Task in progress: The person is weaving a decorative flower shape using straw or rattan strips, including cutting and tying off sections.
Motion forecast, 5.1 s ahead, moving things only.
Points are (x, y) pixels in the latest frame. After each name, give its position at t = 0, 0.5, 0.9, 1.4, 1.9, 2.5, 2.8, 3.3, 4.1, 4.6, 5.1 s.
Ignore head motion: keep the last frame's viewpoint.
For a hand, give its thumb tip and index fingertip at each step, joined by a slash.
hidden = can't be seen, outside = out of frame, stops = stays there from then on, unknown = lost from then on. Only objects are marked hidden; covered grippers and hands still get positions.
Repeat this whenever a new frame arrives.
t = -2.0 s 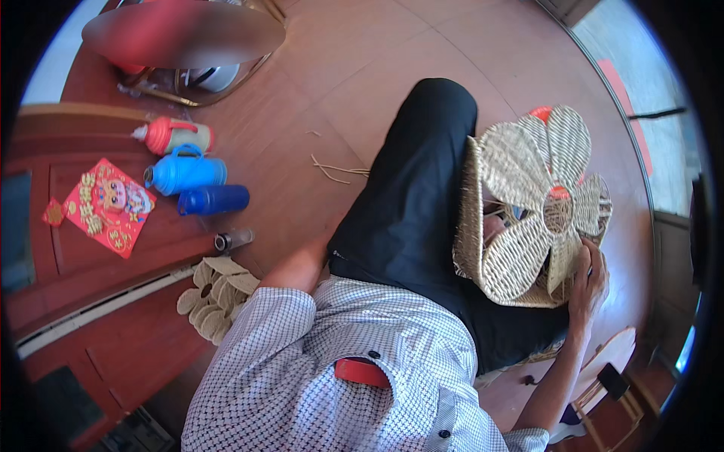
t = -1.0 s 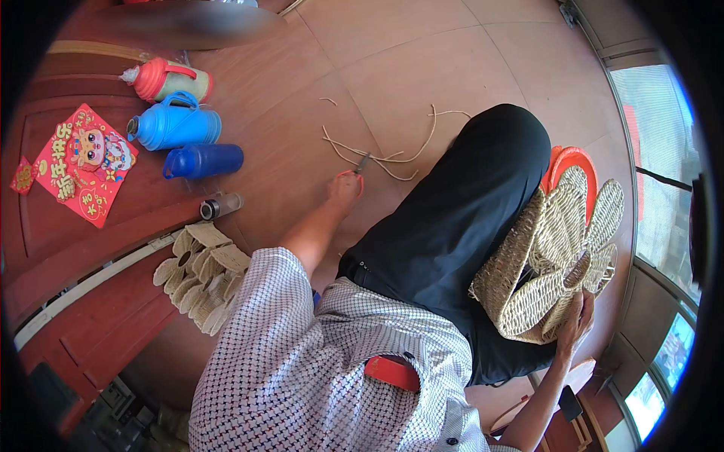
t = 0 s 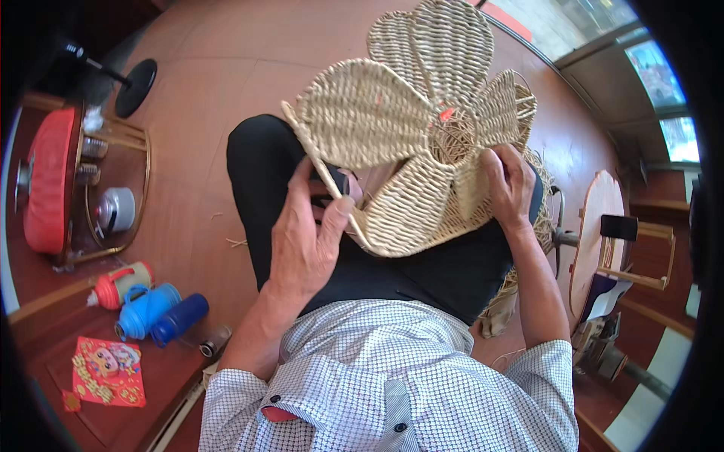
woven straw flower basket: (419, 141) (402, 140) (392, 169) (391, 168) (397, 163) stops
long straw strand: hidden hidden hidden hidden hidden hidden (534, 220) (484, 284) (470, 259) (425, 231) (404, 233)
left hand: (350, 198)/(321, 161) (296, 102)/(294, 82) (318, 91)/(323, 72) (311, 104)/(313, 87) (279, 84)/(282, 79) (364, 103)/(360, 98) (477, 191)/(472, 184) (520, 214)/(513, 219) (414, 231)/(402, 239) (156, 156)/(166, 171) (98, 193)/(106, 207)
right hand: (485, 152)/(487, 154) (434, 201)/(441, 181) (415, 232)/(420, 202) (420, 228)/(416, 204) (518, 256)/(520, 250) (501, 239)/(509, 233) (519, 246)/(522, 239) (458, 313)/(475, 311) (523, 230)/(514, 233) (538, 229)/(531, 227) (547, 231)/(544, 227)

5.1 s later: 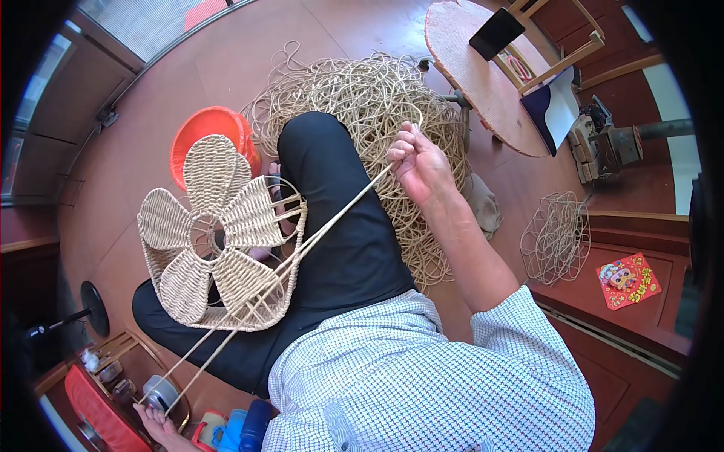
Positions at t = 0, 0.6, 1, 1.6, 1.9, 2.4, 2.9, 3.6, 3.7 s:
long straw strand: (283, 269) (321, 286) (348, 274) (319, 249) (337, 252) (299, 256) (319, 262) (322, 284) (322, 284)
left hand: (130, 401)/(141, 405) (206, 349)/(204, 338) (338, 299)/(329, 293) (323, 284)/(328, 290) (337, 283)/(345, 286) (193, 336)/(212, 341) (144, 377)/(156, 376) (133, 407)/(136, 404) (134, 407)/(136, 404)
right hand: (414, 124)/(403, 126) (402, 141)/(381, 145) (407, 161)/(385, 162) (358, 227)/(344, 204) (324, 269)/(302, 267) (400, 144)/(372, 149) (455, 138)/(437, 137) (464, 123)/(452, 124) (464, 120)/(453, 121)

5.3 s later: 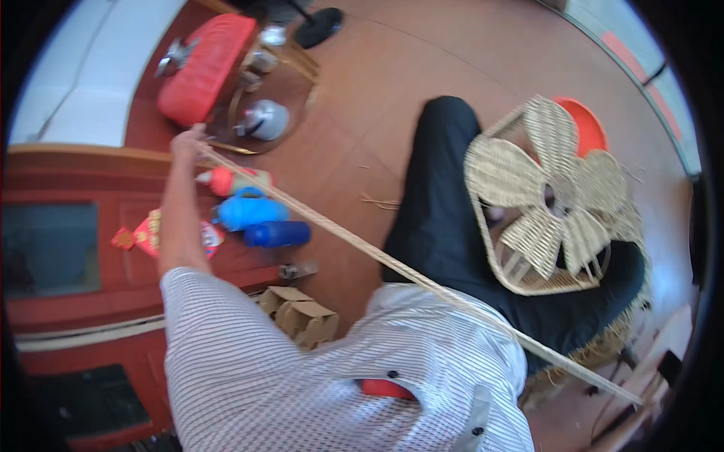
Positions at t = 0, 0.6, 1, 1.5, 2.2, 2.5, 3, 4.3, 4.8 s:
red-handled scissors: hidden hidden hidden hidden (387, 240) (387, 240) (403, 245) (428, 88) (334, 50)
long straw strand: (390, 262) (445, 65) (331, 114) (414, 123) (423, 179) (497, 95) (476, 132) (479, 118) (442, 113)
left hand: (203, 128)/(201, 135) (92, 156)/(91, 161) (310, 50)/(318, 28) (414, 77)/(446, 29) (380, 147)/(379, 140) (382, 225)/(384, 226) (415, 256)/(407, 255) (455, 192)/(487, 196) (361, 121)/(369, 128)

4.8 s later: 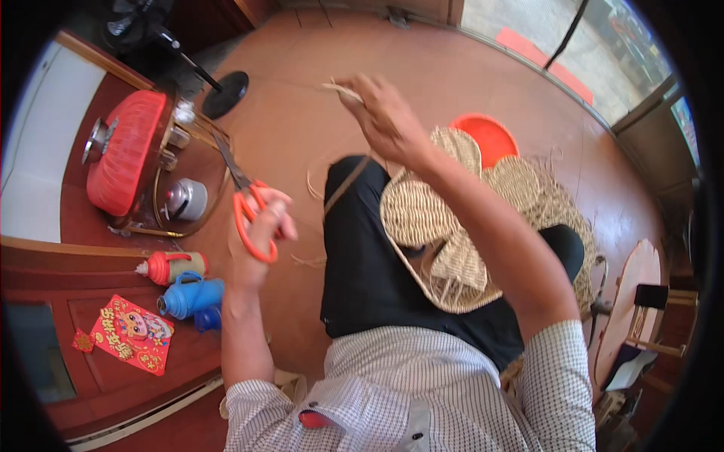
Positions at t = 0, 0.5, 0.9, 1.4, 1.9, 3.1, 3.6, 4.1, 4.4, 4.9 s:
woven straw flower basket: (447, 226) (447, 226) (447, 226) (447, 226) (460, 226) stops
long straw strand: (351, 179) (420, 170) (414, 251) (416, 269) (415, 267) (382, 274) (391, 270) stops
left hand: (278, 204)/(287, 208) (333, 282)/(334, 290) (344, 241)/(341, 215) (378, 270)/(386, 262) (380, 254)/(396, 247) (436, 294)/(445, 288) (451, 303)/(455, 298) (453, 309)/(463, 298) (452, 315)/(463, 299) (453, 315)/(461, 299)
right hand: (347, 92)/(347, 84) (466, 112)/(432, 130) (443, 199)/(413, 221) (515, 260)/(495, 270) (447, 303)/(449, 283) (486, 309)/(480, 297) (488, 296)/(490, 281) (477, 297)/(479, 270) (474, 294)/(479, 262) (477, 301)/(491, 280)

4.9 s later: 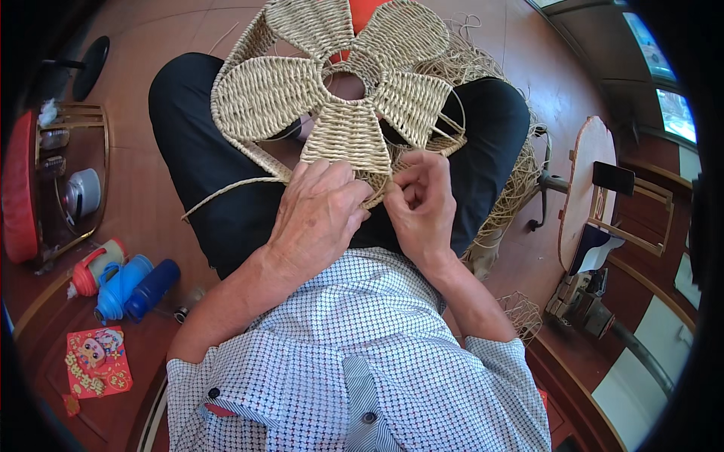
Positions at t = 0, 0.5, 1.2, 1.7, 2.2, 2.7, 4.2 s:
left hand: (360, 215)/(365, 192) (361, 216)/(364, 193) (362, 214)/(360, 203) (342, 224)/(343, 214) (333, 200)/(337, 184) (349, 180)/(346, 173) (321, 204)/(339, 179)
right hand: (389, 190)/(402, 160) (394, 199)/(409, 195) (378, 216)/(384, 196) (367, 213)/(364, 196) (378, 208)/(372, 197) (372, 209)/(376, 203) (358, 213)/(362, 202)

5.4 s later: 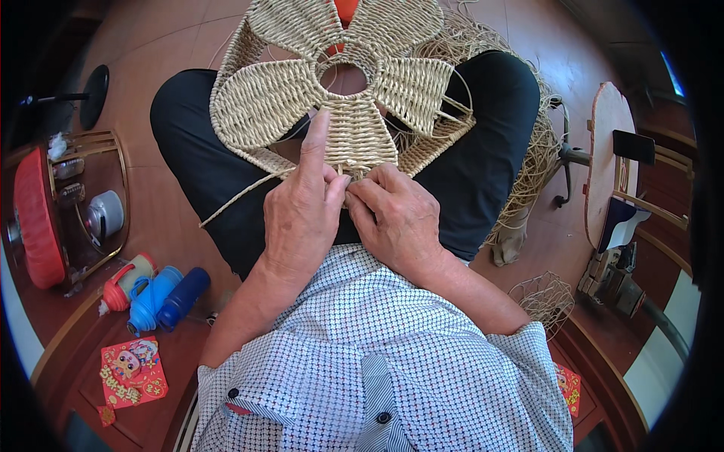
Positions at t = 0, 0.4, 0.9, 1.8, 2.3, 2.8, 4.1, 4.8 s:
long straw strand: (271, 176) (267, 177) (263, 179) (261, 181) (263, 180) (262, 180) (303, 170) (266, 180)
left hand: (339, 182)/(322, 116) (330, 194)/(318, 129) (329, 196)/(325, 130) (331, 193)/(333, 125) (329, 200)/(328, 136) (323, 199)/(318, 134) (288, 195)/(290, 168) (371, 188)/(368, 181)
right hand: (353, 200)/(360, 197) (351, 199)/(357, 195) (352, 196)/(355, 188) (368, 228)/(349, 192) (367, 225)/(350, 194) (360, 218)/(349, 198) (410, 184)/(403, 167) (396, 196)/(399, 176)

